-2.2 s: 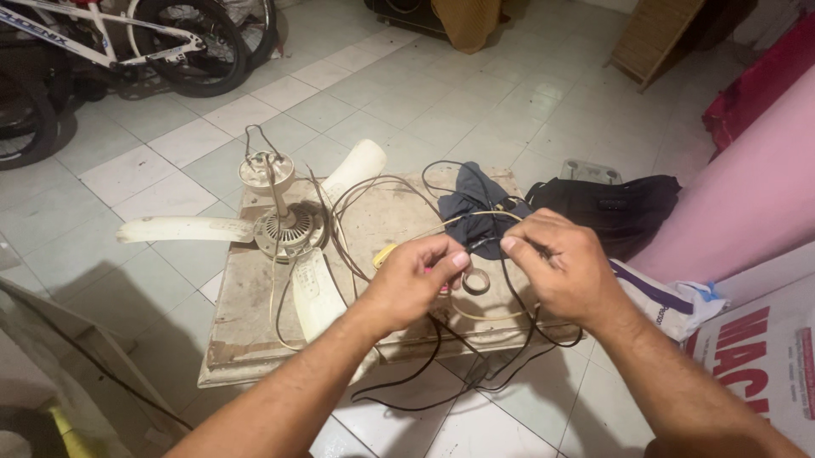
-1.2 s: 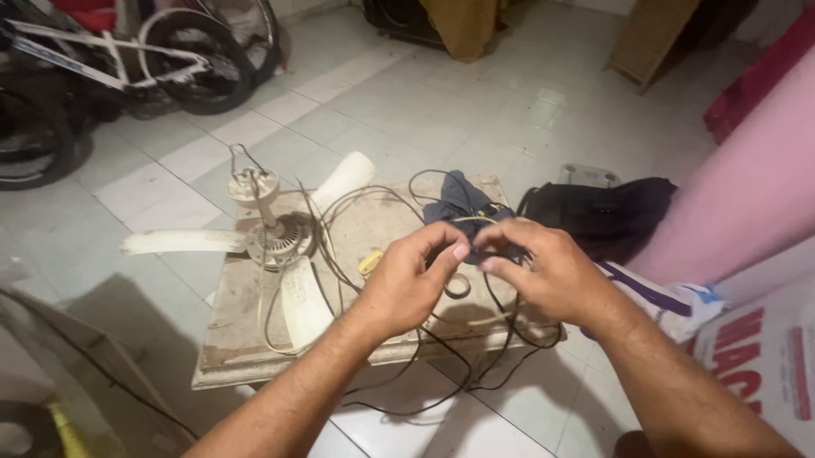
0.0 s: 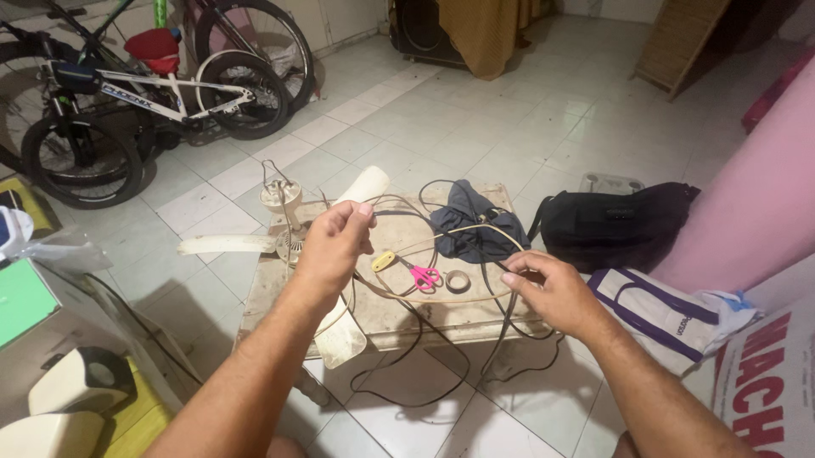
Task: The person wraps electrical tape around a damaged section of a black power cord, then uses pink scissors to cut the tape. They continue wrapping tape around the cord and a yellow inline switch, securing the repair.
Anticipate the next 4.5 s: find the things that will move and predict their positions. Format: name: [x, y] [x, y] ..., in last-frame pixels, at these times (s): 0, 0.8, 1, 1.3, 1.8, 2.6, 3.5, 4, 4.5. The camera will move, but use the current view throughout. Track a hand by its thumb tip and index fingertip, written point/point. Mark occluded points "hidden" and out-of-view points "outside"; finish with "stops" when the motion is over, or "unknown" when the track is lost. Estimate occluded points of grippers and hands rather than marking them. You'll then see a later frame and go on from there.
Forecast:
black and beige power cord with yellow inline switch: [427, 242] [424, 234] [424, 234] [424, 231] [403, 214] [377, 250] [385, 258] stops
left hand: [370, 208]/[374, 230] [370, 199]/[378, 208] [370, 185]/[379, 194] [333, 157]/[345, 168] [254, 174]/[268, 181] [338, 247]/[338, 250] [363, 242]/[367, 236] [371, 254]/[377, 249] [371, 252]/[378, 244]
right hand: [505, 277]/[510, 276] [533, 263]/[536, 238] [530, 294]/[533, 272] [540, 309]/[550, 317] [587, 228]/[574, 217] [526, 264]/[515, 244] [625, 302]/[624, 293] [531, 263]/[524, 259] [528, 235]/[531, 219]

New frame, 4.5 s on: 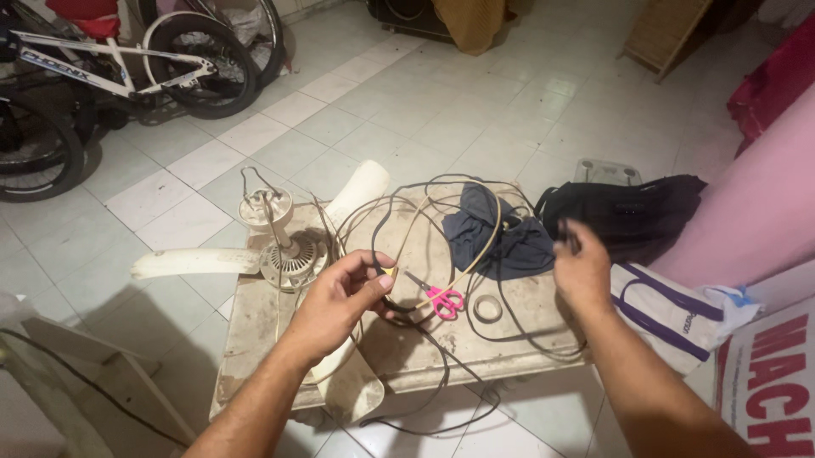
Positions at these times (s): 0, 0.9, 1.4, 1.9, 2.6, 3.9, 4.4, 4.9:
black and beige power cord with yellow inline switch: [397, 277] [404, 274] [410, 275] [412, 284] [406, 267] [379, 267] [388, 255] [402, 290]
left hand: [388, 281]/[394, 269] [387, 265]/[397, 274] [404, 273]/[420, 276] [407, 276]/[417, 277] [375, 248]/[391, 253] [323, 226]/[334, 226] [332, 230]/[320, 214] [374, 288]/[376, 271]
right hand: [556, 244]/[558, 224] [453, 290]/[449, 262] [423, 289]/[427, 271] [426, 295]/[423, 285] [440, 292]/[431, 282] [442, 332]/[442, 326] [459, 307]/[454, 302] [462, 344]/[452, 336]

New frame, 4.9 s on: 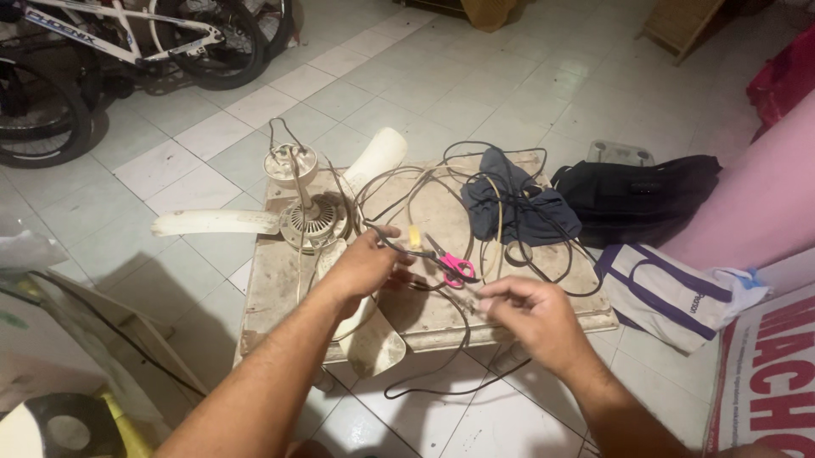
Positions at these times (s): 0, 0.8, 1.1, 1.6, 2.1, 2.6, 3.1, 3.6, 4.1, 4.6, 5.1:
black and beige power cord with yellow inline switch: [427, 254] [425, 238] [426, 244] [429, 242] [421, 228] [444, 244] [452, 251] [454, 254] [441, 242] [451, 253] [430, 242]
left hand: [398, 253]/[399, 236] [410, 230]/[424, 241] [416, 241]/[427, 252] [435, 248]/[434, 241] [423, 227]/[419, 226] [435, 255]/[448, 229] [441, 262]/[458, 239] [456, 268]/[465, 243] [448, 248]/[447, 242] [448, 262]/[449, 252] [444, 268]/[447, 206]
right hand: [488, 306]/[477, 299] [536, 191]/[535, 222] [513, 213]/[536, 219] [478, 228]/[485, 210] [453, 265]/[437, 265] [474, 261]/[460, 257] [490, 266]/[478, 258] [481, 269]/[472, 259] [483, 275]/[473, 252] [488, 266]/[482, 263] [496, 267]/[494, 259]

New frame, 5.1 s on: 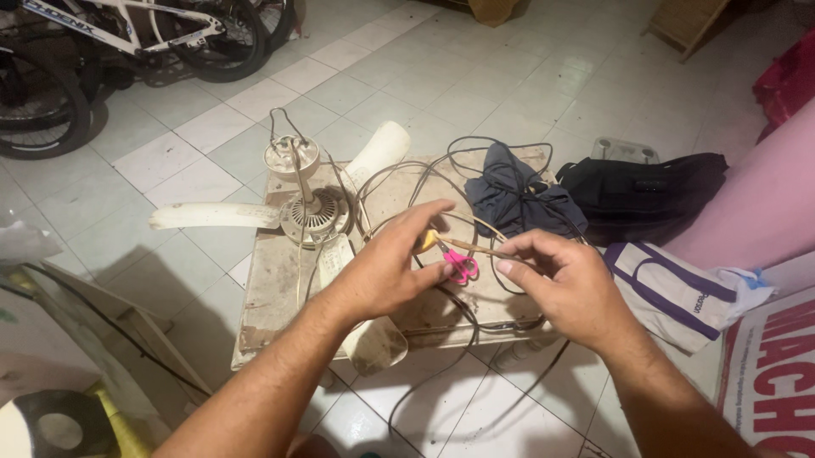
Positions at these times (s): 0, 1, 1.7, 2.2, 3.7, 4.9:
black and beige power cord with yellow inline switch: [436, 240] [459, 258] [463, 256] [461, 261] [416, 200] [385, 177]
left hand: [449, 268]/[453, 204] [474, 277]/[482, 247] [460, 270]/[474, 245] [454, 275]/[471, 248] [408, 215]/[426, 216] [377, 202]/[383, 190]
right hand: [502, 267]/[500, 259] [509, 272]/[496, 268] [510, 271]/[506, 260] [500, 276]/[497, 266] [510, 270]/[508, 262] [532, 208]/[528, 201]

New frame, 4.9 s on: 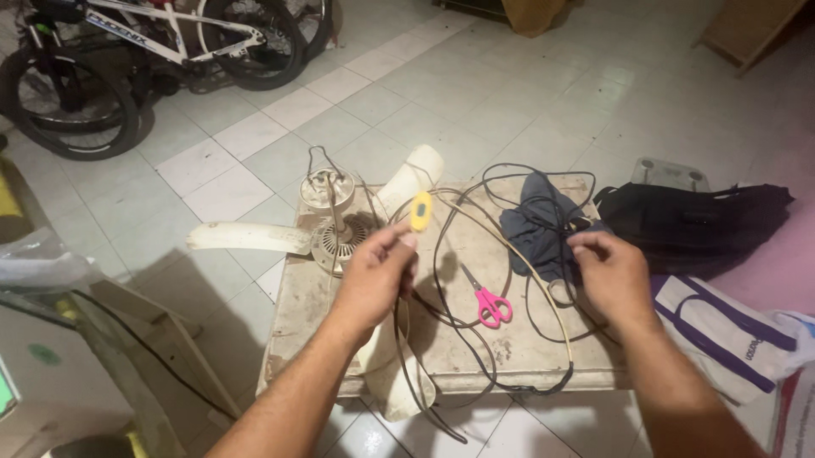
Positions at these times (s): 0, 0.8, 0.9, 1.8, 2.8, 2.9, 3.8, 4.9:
black and beige power cord with yellow inline switch: [422, 216] [500, 266] [513, 278] [530, 283] [524, 275] [526, 277] [541, 293] [520, 283]
roll of black electrical tape: [562, 293] [565, 311] [573, 331] [555, 340] [527, 329] [528, 330] [533, 334] [529, 350]
left hand: [413, 243]/[419, 228] [476, 297]/[496, 290] [486, 310]/[505, 303] [489, 308]/[492, 317] [513, 339]/[519, 313] [513, 339]/[520, 312] [525, 361]/[533, 339] [521, 346]/[526, 329]
right hand: [576, 249]/[571, 240] [587, 295]/[573, 299] [578, 296]/[566, 296] [547, 280]/[540, 287] [552, 329]/[535, 312] [562, 336]/[539, 321] [552, 349]/[531, 321] [540, 357]/[517, 343]

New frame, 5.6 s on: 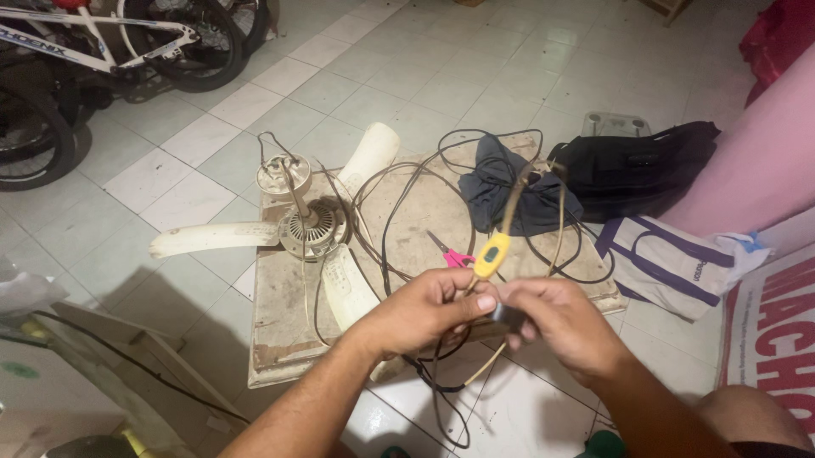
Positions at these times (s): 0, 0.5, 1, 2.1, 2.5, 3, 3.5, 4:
black and beige power cord with yellow inline switch: [492, 256] [474, 245] [474, 246] [480, 248] [475, 237] [469, 239] [484, 249] [486, 250]
roll of black electrical tape: [507, 314] [492, 297] [494, 291] [496, 294] [501, 284] [494, 275] [497, 284] [505, 291]
left hand: [491, 301]/[496, 314] [483, 288]/[485, 296] [479, 299]/[488, 287] [480, 305]/[486, 300] [479, 276]/[495, 278] [484, 282]/[489, 281] [496, 294]/[498, 287] [494, 299]/[484, 306]
right hand: [511, 292]/[492, 302] [508, 299]/[492, 297] [510, 306]/[492, 282] [507, 313]/[494, 284] [513, 302]/[504, 275] [515, 296]/[514, 273] [509, 293]/[520, 294] [524, 294]/[519, 295]

